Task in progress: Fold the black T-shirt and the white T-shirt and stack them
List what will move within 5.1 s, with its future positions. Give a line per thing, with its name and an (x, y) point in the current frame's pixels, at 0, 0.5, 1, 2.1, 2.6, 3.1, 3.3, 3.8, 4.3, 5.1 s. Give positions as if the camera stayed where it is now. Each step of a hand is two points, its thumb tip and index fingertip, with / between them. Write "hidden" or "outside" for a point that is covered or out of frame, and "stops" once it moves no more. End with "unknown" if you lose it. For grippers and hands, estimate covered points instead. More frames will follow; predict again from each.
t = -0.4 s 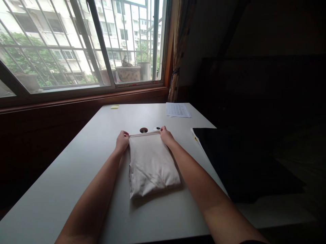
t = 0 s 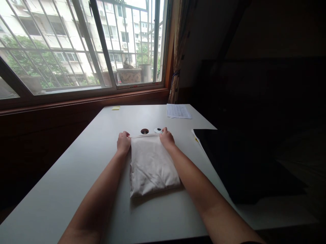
white T-shirt: (153, 165) (153, 164) (153, 164) (157, 175) (164, 184) (176, 186) (189, 176) (240, 142) (238, 148) (248, 158)
left hand: (128, 136)/(130, 135) (147, 146)/(147, 139) (130, 144)/(129, 138) (140, 162)/(128, 149) (146, 159)/(138, 147) (158, 160)/(151, 141) (169, 155)/(158, 134) (215, 126)/(194, 119) (227, 164)/(219, 145) (207, 170)/(209, 153)
right hand: (162, 134)/(162, 131) (153, 143)/(153, 137) (168, 141)/(167, 137) (168, 159)/(171, 150) (177, 171)/(173, 154) (188, 170)/(184, 161) (204, 161)/(200, 154) (251, 128)/(252, 126) (254, 157)/(253, 147) (248, 161)/(245, 150)

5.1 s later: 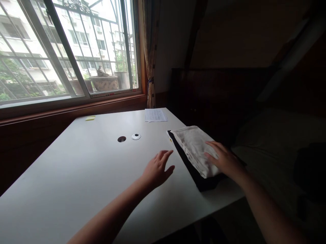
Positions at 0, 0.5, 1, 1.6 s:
left hand: (174, 167)/(175, 152) (129, 189)/(131, 165) stops
right hand: (206, 153)/(204, 143) (142, 188)/(137, 163) (133, 187)/(130, 165) (132, 187)/(130, 165)

